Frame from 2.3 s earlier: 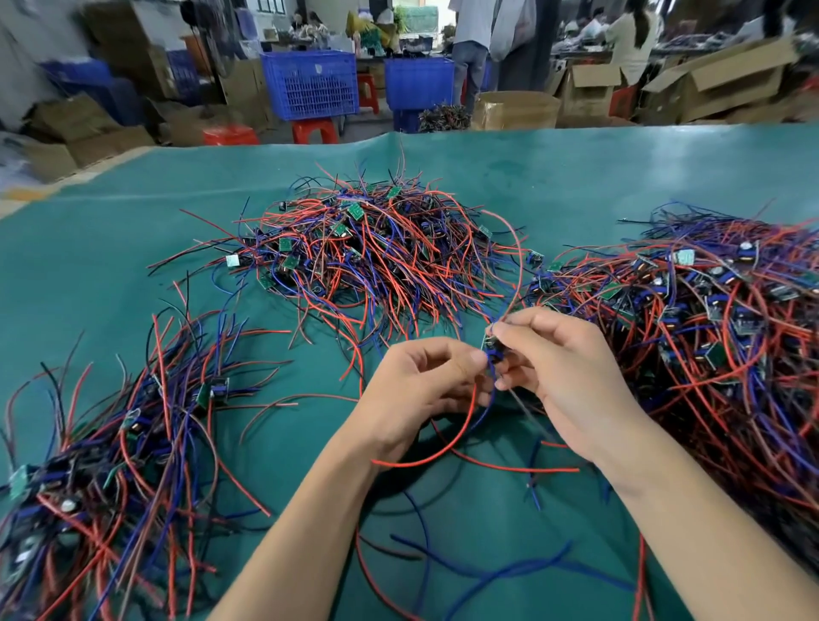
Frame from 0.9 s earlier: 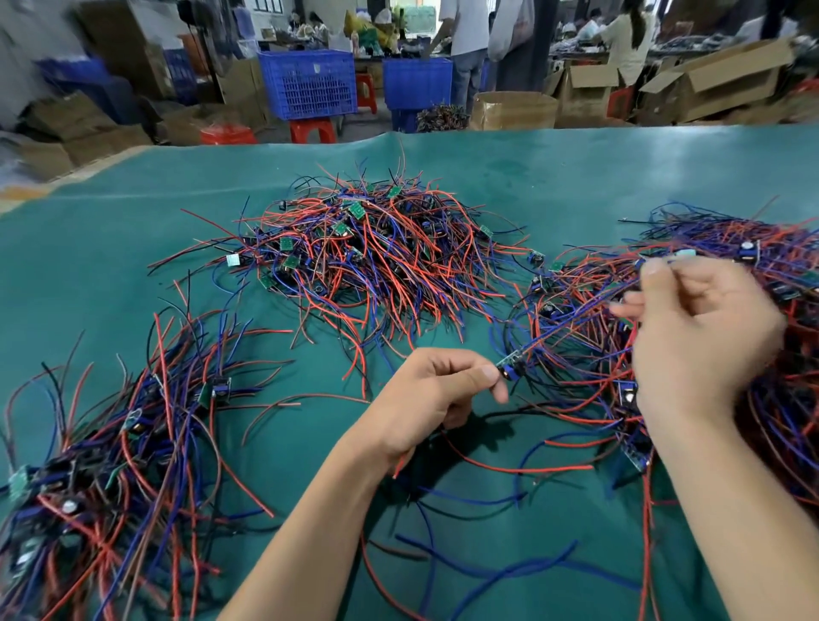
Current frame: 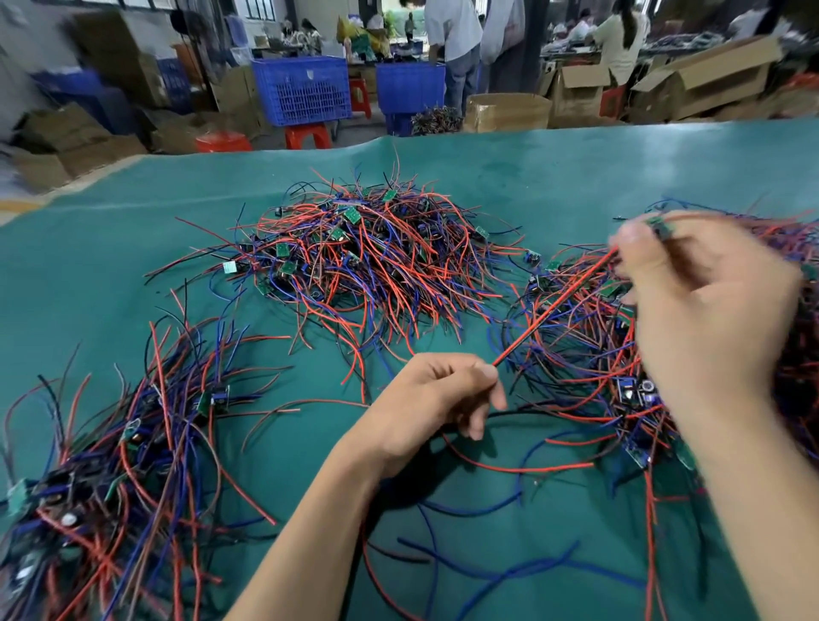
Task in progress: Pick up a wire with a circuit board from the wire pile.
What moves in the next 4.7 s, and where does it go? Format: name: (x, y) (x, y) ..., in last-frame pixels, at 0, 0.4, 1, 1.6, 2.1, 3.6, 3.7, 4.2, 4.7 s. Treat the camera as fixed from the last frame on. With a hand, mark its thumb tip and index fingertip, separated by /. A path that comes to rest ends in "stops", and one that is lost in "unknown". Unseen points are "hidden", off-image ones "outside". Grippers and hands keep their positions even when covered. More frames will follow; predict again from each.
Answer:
small circuit board with colored wires: hidden hidden hidden (408, 254) (445, 327) (477, 337) (480, 342) (482, 352) (484, 358)
left hand: (495, 370)/(504, 406) (493, 364)/(501, 386) (483, 372)/(493, 380) (467, 350)/(479, 350) (457, 349)/(473, 356) (485, 349)/(486, 366) (487, 353)/(485, 367) (483, 354)/(482, 381) (483, 372)/(481, 387)
right hand: (642, 215)/(629, 233) (712, 229)/(739, 217) (426, 296)/(440, 289) (473, 274)/(479, 289) (459, 423)/(476, 442) (476, 328)/(453, 330) (479, 325)/(464, 333) (476, 332)/(471, 353) (510, 324)/(504, 339)

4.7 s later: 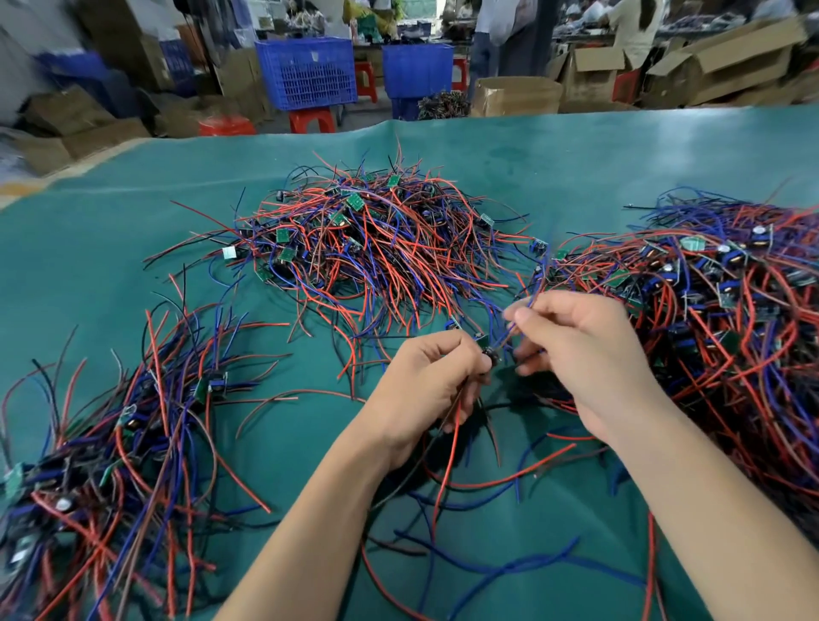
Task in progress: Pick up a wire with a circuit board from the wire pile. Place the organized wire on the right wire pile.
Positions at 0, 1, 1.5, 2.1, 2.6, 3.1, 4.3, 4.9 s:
small circuit board with colored wires: (486, 348) (484, 341) (647, 239) (296, 222) hidden hidden hidden hidden
small circuit board with colored wires: hidden hidden (474, 340) (460, 336) (450, 333) (489, 307) (497, 337) (477, 312)
left hand: (485, 363)/(482, 378) (482, 355)/(490, 350) (503, 379)/(518, 397) (493, 381)/(512, 386) (427, 353)/(434, 340) (451, 347)/(468, 328) (483, 346)/(488, 368) (462, 332)/(478, 343)
right hand: (514, 314)/(508, 329) (464, 347)/(464, 342) (666, 190)/(653, 203) (240, 200)/(295, 246) (457, 344)/(477, 341) (533, 295)/(544, 280) (503, 303)/(509, 312) (692, 217)/(680, 224)

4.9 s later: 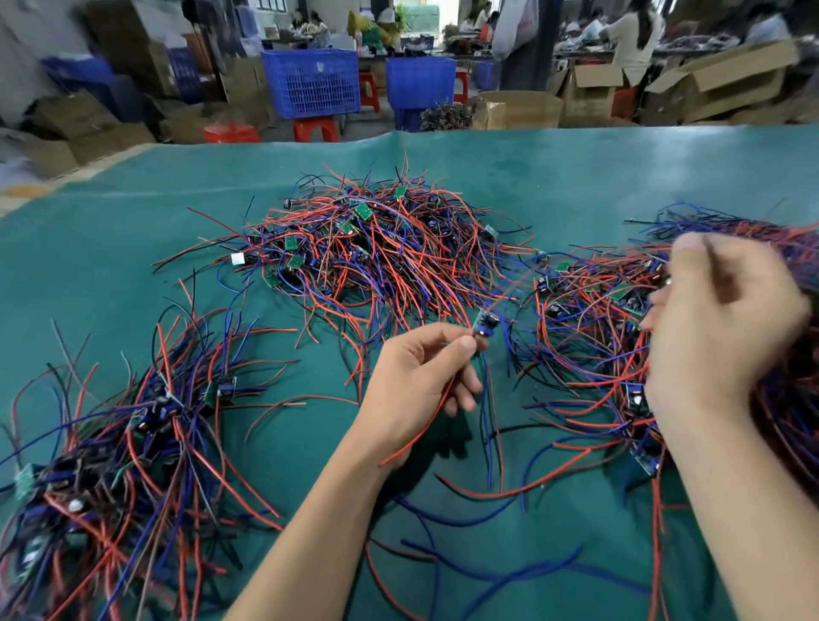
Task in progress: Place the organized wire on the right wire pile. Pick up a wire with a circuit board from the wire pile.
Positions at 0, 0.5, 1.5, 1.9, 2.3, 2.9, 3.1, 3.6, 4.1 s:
small circuit board with colored wires: (485, 323) (539, 298) (222, 431) stops
small circuit board with colored wires: hidden hidden (472, 350) (496, 325) (486, 331) (518, 354) (474, 320) (525, 296) (584, 145)
left hand: (470, 341)/(485, 352) (498, 364)/(515, 379) (452, 363)/(451, 354) (481, 340)/(493, 345) (482, 355)/(498, 367) (508, 374)/(521, 394) (475, 344)/(495, 358) (501, 363)/(523, 378) (487, 381)/(512, 381)
right hand: (694, 235)/(683, 241) (520, 301)/(521, 299) (455, 354)/(476, 335) (497, 333)/(494, 324) (491, 324)/(494, 329) (677, 246)/(672, 247) (618, 262)/(610, 271) (511, 298)/(518, 325) (562, 142)/(541, 180)

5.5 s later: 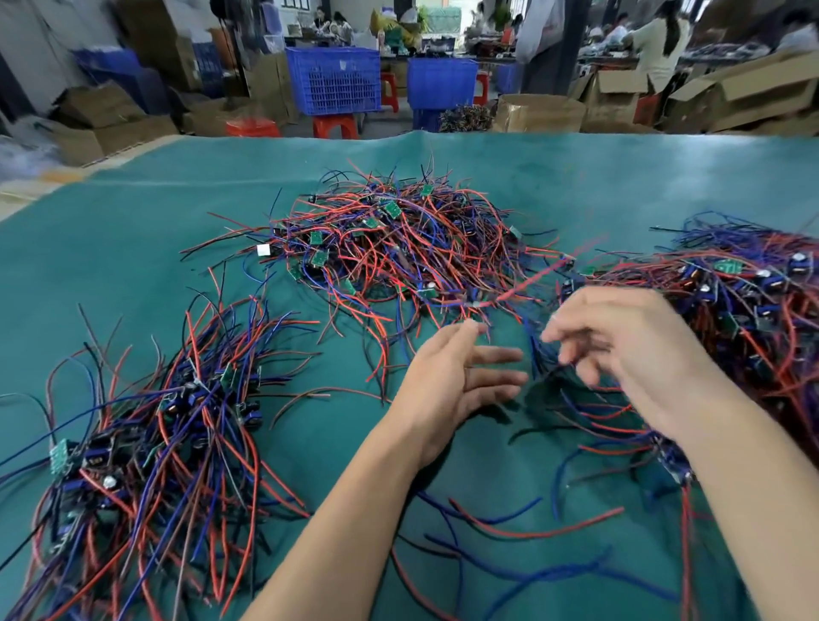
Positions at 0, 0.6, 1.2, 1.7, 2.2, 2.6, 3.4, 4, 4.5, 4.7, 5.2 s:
small circuit board with colored wires: (476, 316) (509, 361) (543, 388) (510, 345) (525, 350) (549, 324) hidden hidden hidden hidden hidden
small circuit board with colored wires: (429, 289) (429, 289) (429, 289) (429, 289) (429, 289) (429, 289) (429, 289) (429, 289) (572, 259) (518, 338) (507, 340)
left hand: (475, 321)/(494, 329) (515, 372)/(534, 385) (550, 387)/(559, 418) (517, 359)/(545, 353) (525, 364)/(551, 387) (529, 361)/(547, 389) (537, 388)/(553, 402) (540, 411)/(559, 417) (518, 379)/(542, 374) (501, 334)/(522, 350) (493, 346)/(524, 348)
right hand: (551, 331)/(555, 339) (521, 338)/(526, 382) (628, 282)/(622, 296) (588, 290)/(571, 311) (518, 353)/(528, 350) (547, 319)/(549, 324) outside (434, 328)/(447, 330) (582, 294)/(592, 305) (523, 359)/(541, 369) (506, 362)/(535, 391)

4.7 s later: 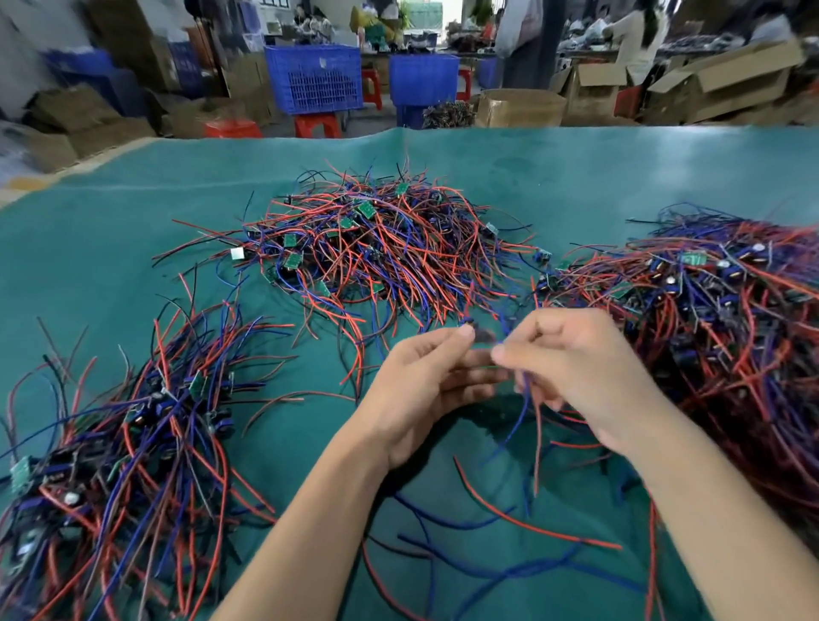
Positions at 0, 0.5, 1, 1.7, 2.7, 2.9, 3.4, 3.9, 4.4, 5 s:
small circuit board with colored wires: (484, 335) (470, 338) (473, 335) (477, 341) (500, 355) (510, 363) (460, 318) (524, 306) (428, 101) hidden
left hand: (472, 331)/(496, 347) (465, 343)/(494, 345) (470, 339)/(497, 336) (482, 344)/(493, 355) (501, 359)/(516, 381) (509, 368)/(527, 389) (467, 339)/(485, 327) (506, 365)/(519, 378) (511, 386)/(529, 398) (494, 383)/(513, 380)
right hand: (495, 355)/(512, 366) (477, 359)/(506, 387) (478, 361)/(494, 374) (487, 344)/(496, 353) (518, 316)/(525, 333) (563, 295)/(565, 304) (589, 279)/(577, 299) (512, 309)/(515, 316) (405, 107)/(410, 157) (370, 264)/(380, 252)

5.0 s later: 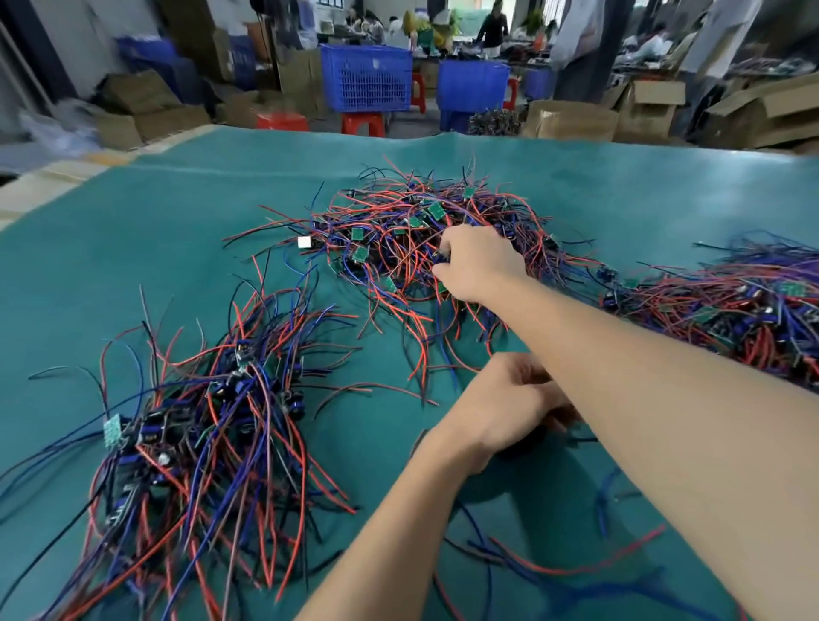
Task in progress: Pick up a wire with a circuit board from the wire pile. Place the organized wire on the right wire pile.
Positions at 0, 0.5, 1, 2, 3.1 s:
small circuit board with colored wires: (442, 257) (509, 224) (563, 337) (568, 359) (590, 325)
left hand: (569, 396)/(592, 396) (559, 384)/(575, 374) (559, 328)/(578, 368) (566, 365)/(584, 384) (572, 376)/(592, 397)
right hand: (436, 265)/(446, 254) (506, 222)/(507, 236) (554, 332)/(560, 341) (575, 339)/(581, 348) (580, 339)/(584, 347)

